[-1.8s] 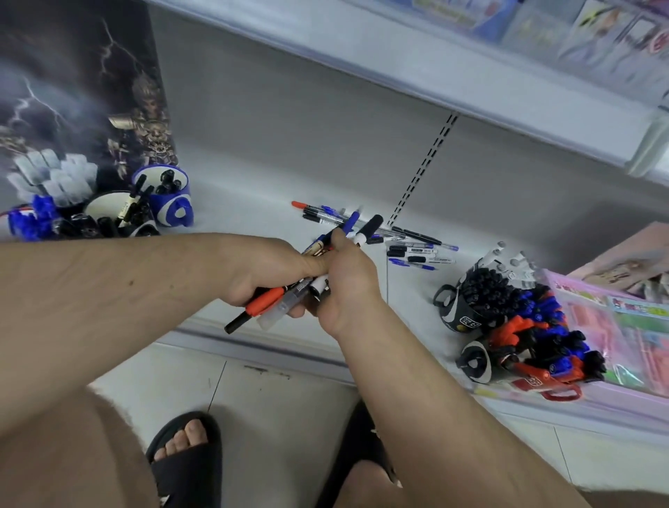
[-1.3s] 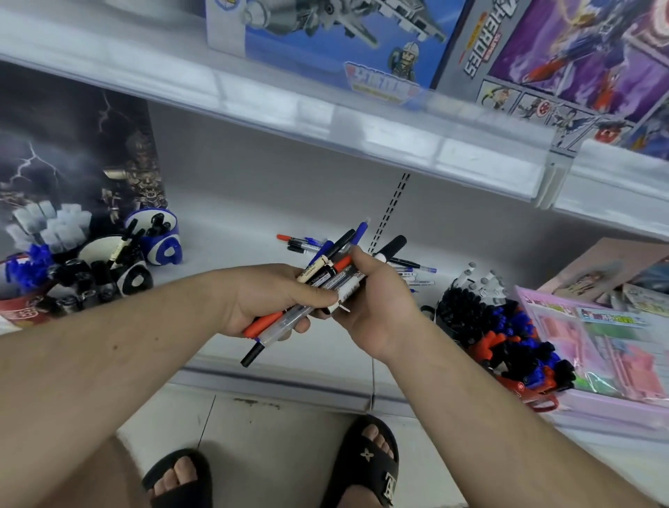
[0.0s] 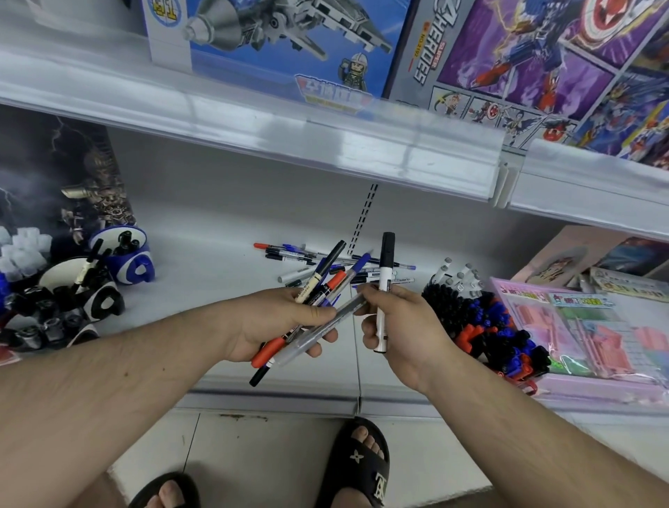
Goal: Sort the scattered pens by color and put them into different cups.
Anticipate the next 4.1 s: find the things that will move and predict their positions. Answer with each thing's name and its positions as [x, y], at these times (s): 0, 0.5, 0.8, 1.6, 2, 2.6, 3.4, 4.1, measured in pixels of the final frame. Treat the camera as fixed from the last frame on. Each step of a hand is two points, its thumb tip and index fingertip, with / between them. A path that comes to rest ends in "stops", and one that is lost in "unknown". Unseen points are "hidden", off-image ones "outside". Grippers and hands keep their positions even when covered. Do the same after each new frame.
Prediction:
white marker with black cap: [385, 285] [472, 303] [542, 305] [488, 343] hidden hidden hidden hidden
translucent gray pen: [319, 331] [364, 321] [417, 300] [415, 302] [414, 304] [421, 309] [441, 287] [476, 285]
blue twin-tip marker: hidden hidden hidden hidden hidden hidden [388, 290] [439, 262]
red twin-tip marker: [300, 318] [341, 322] [396, 303] [391, 307] [389, 307] [388, 309] [374, 308] [368, 323]
blue ballpoint pen: [343, 285] [366, 282] [409, 266] [409, 270] [407, 268] [418, 269] [400, 300] [404, 309]
thin white marker with black ends: [280, 356] hidden hidden hidden hidden [377, 343] [381, 340] [364, 346]
cream and black pen: [310, 286] [342, 290] [391, 274] [388, 277] [384, 278] [391, 278] [383, 265] [384, 292]
left hand: [338, 313]/[339, 318] [371, 310]/[371, 313] [423, 287]/[426, 296] [419, 291]/[423, 300] [417, 292]/[424, 301] [423, 299]/[429, 305] [406, 299]/[432, 298] [398, 324]/[423, 314]
right hand: [362, 291]/[356, 295] [461, 303]/[455, 307] [526, 309]/[534, 313] [482, 351]/[486, 346] [483, 357]/[485, 367] [412, 261]/[403, 285] [412, 249]/[407, 258] [477, 233]/[466, 243]

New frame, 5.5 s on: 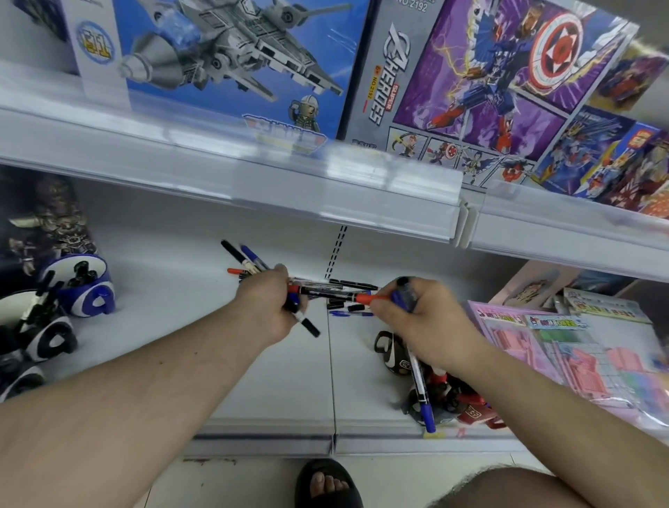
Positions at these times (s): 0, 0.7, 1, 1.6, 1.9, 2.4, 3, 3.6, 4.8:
translucent gray pen: [410, 325] [438, 331] [434, 312] [551, 295] [530, 295] [500, 295] [468, 295] [432, 308] [459, 305]
blue twin-tip marker: [416, 367] [426, 357] [406, 322] [491, 316] [492, 324] hidden hidden hidden hidden
red twin-tip marker: [332, 293] [365, 312] [397, 333] [495, 312] [495, 319] hidden hidden hidden hidden
blue ballpoint pen: [270, 278] [350, 295] [383, 343] [395, 316] [404, 312] [393, 314] [390, 310] [404, 291] [461, 300]
thin white marker with black ends: [293, 311] [293, 346] [355, 374] [361, 362] [376, 361] [367, 359] [364, 351] [342, 352] [440, 320]
cream and black pen: [252, 268] [328, 288] [378, 309] [382, 309] [391, 307] [379, 307] [367, 300] [351, 296] [355, 314]
left hand: [290, 267]/[294, 273] [352, 305]/[349, 313] [406, 324]/[407, 337] [402, 324]/[403, 327] [413, 319]/[413, 324] [399, 316]/[403, 322] [390, 329]/[411, 320] [375, 301]/[397, 314] [349, 322]/[361, 327]
right hand: [372, 296]/[377, 308] [402, 289]/[401, 302] [422, 281]/[427, 290] [525, 298]/[519, 305] [512, 310]/[511, 305] [460, 328]/[469, 342] [454, 296]/[456, 311] [409, 273]/[411, 277] [455, 302]/[455, 310]

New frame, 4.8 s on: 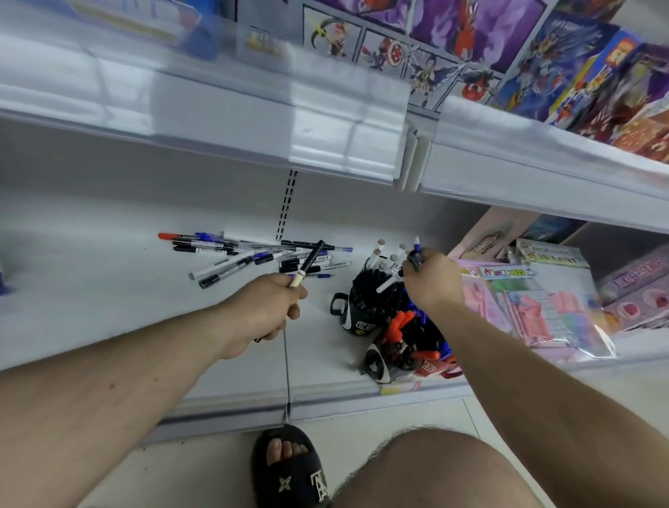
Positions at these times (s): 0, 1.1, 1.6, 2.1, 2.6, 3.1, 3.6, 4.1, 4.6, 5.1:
translucent gray pen: [415, 262] [341, 278] [127, 270] outside outside outside outside outside outside outside
blue ballpoint pen: [417, 257] [315, 278] [56, 284] outside outside outside outside hidden hidden hidden
cream and black pen: [297, 280] [252, 281] outside outside outside outside outside stops
left hand: [291, 289]/[306, 294] [254, 288]/[269, 288] [38, 280]/[67, 294] outside outside outside outside outside outside outside
right hand: [411, 260]/[411, 267] [308, 238]/[310, 259] [48, 233]/[50, 240] outside outside outside outside outside outside outside

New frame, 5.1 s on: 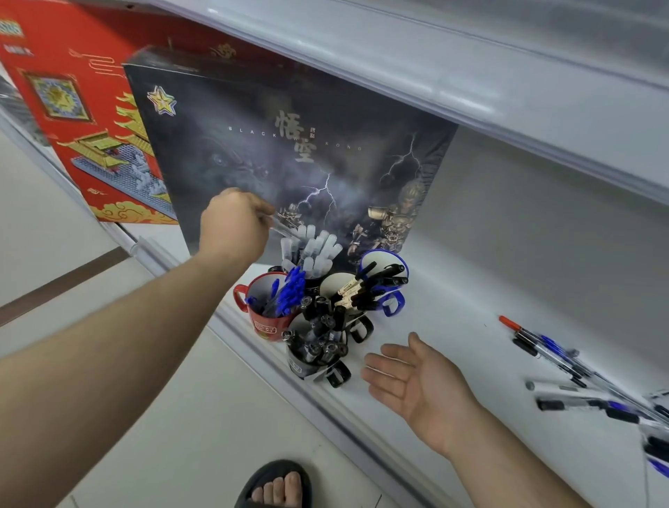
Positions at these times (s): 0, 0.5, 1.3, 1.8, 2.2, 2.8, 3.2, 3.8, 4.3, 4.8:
red twin-tip marker: [534, 339] [534, 339] [534, 339] [534, 339] [534, 339] [535, 343] [536, 386] [512, 449] [529, 478] [575, 470]
silver and black marker: hidden hidden hidden hidden hidden [529, 349] [526, 370] [507, 432] [522, 456] [581, 464]
silver and black marker: hidden hidden hidden hidden hidden [564, 389] [575, 417] hidden hidden outside
bunch of black and blue pens: hidden hidden hidden hidden hidden [544, 372] [544, 399] [516, 460] [531, 487] [553, 486]
left hand: [260, 214]/[268, 207] [285, 242]/[298, 243] [525, 390]/[548, 360] [526, 438]/[520, 400] [501, 435]/[498, 403] [487, 436]/[487, 403] [509, 447]/[511, 417] [495, 465]/[496, 447] [498, 480]/[498, 460] [557, 469]/[536, 475]
right hand: [407, 334]/[379, 353] [419, 333]/[398, 347] [510, 402]/[496, 402] [575, 428]/[573, 429] [574, 428]/[553, 347] [552, 391]/[545, 350] [535, 401]/[537, 387] [510, 463]/[520, 453] [525, 493]/[534, 482] [543, 483]/[535, 464]

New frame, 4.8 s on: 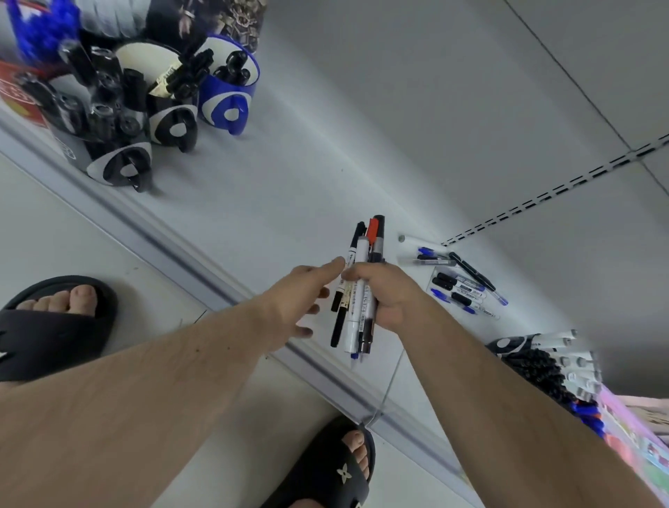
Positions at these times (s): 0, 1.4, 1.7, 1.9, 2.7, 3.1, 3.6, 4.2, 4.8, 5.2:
red twin-tip marker: [367, 270] outside outside outside [539, 204] [349, 38] outside outside outside outside
silver and black marker: [374, 267] [597, 272] [616, 288] [618, 314] [503, 319] [378, 232] [212, 97] [55, 26] [72, 64] [75, 71]
silver and black marker: [367, 314] [436, 353] [446, 347] [455, 320] [449, 291] [362, 211] [191, 84] [40, 23] [58, 62] [62, 73]
thick white pen: [356, 295] [457, 306] [458, 305] [440, 290] [376, 265] [284, 185] outside outside outside outside
bunch of black and blue pens: [348, 285] [488, 278] [486, 272] [462, 254] [392, 236] [292, 155] outside outside outside outside
left hand: [347, 260]/[336, 276] [465, 367]/[495, 347] [448, 373]/[480, 361] [503, 349]/[494, 318] [440, 296]/[446, 295] [353, 221]/[344, 206] outside outside outside outside
right hand: [340, 282]/[340, 271] [568, 224]/[480, 245] [653, 232]/[590, 266] [656, 277]/[648, 260] [528, 229]/[502, 245] [393, 163]/[414, 169] [226, 16]/[240, 11] outside [36, 15]/[84, 26] [55, 56]/[105, 32]

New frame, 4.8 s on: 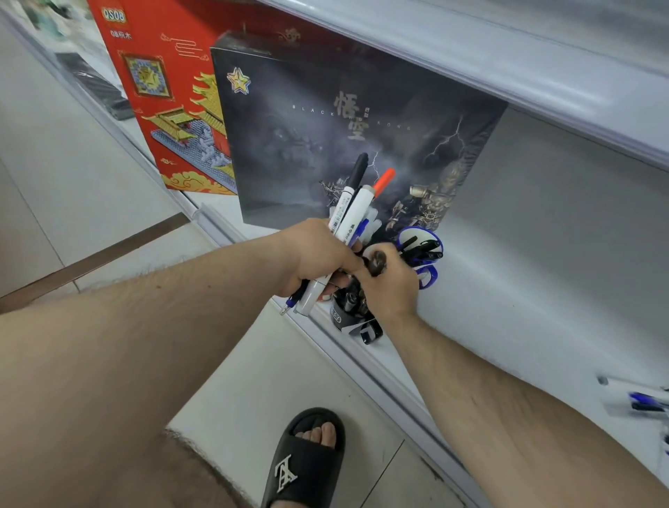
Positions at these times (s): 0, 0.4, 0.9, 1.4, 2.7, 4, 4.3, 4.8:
red twin-tip marker: [358, 212] [352, 211] [353, 213] [433, 256] outside outside outside outside
thick white pen: [336, 249] [331, 249] [330, 249] [405, 292] outside hidden hidden hidden
bunch of black and blue pens: [330, 236] [325, 235] [325, 235] [400, 275] outside outside outside outside
left hand: [355, 268]/[359, 256] [349, 268]/[350, 256] [351, 267]/[354, 257] [443, 310]/[432, 300] outside outside outside outside
right hand: [351, 262]/[370, 262] [354, 278]/[374, 258] [341, 277]/[362, 246] [453, 238]/[456, 262] outside outside outside unknown

